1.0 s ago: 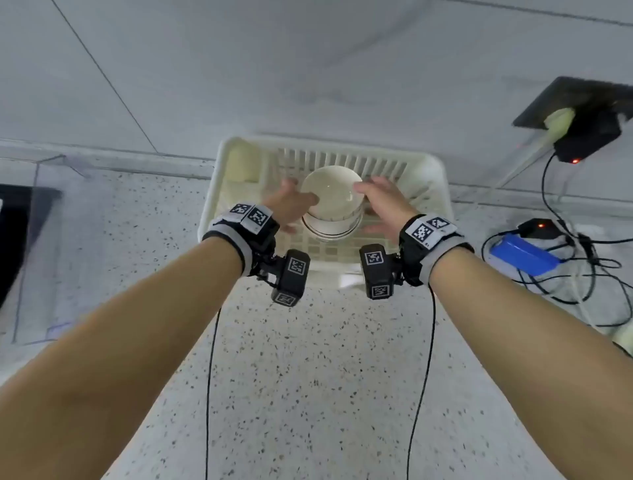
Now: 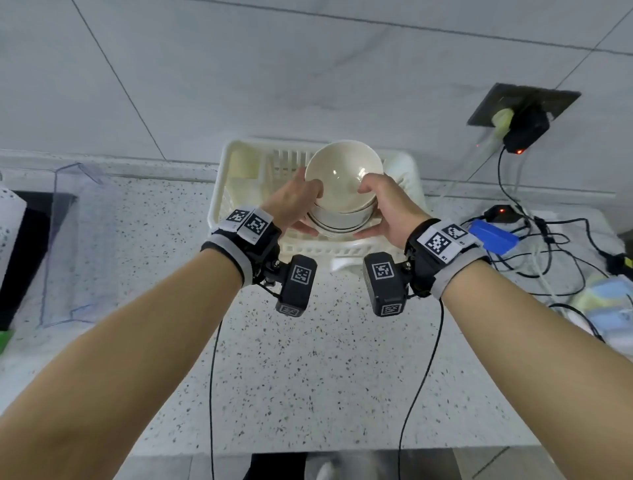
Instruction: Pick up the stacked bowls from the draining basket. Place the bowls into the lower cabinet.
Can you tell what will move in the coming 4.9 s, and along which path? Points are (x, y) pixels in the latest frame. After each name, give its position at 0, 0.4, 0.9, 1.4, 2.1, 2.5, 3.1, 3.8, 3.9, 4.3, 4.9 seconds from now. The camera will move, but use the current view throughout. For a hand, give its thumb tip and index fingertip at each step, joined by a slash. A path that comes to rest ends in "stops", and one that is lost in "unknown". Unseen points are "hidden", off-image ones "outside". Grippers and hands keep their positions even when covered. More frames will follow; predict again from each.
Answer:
stack of white bowls: (343, 185) (349, 305) (339, 474) outside (327, 406) (333, 366) (323, 364) stops
left hand: (318, 194)/(318, 171) (318, 312)/(312, 287) (305, 478)/(304, 442) outside (311, 414)/(312, 406) (319, 369)/(319, 365) (311, 369)/(305, 351) (326, 384)/(319, 355) (327, 384)/(319, 355) (323, 379)/(317, 351) (323, 378)/(314, 349)
right hand: (357, 190)/(353, 183) (368, 305)/(366, 284) outside/(354, 455) outside (339, 406)/(338, 401) (343, 362)/(344, 359) (334, 363)/(345, 342) (319, 382)/(328, 355) (319, 382)/(328, 354) (320, 376)/(331, 352) (324, 374)/(338, 351)

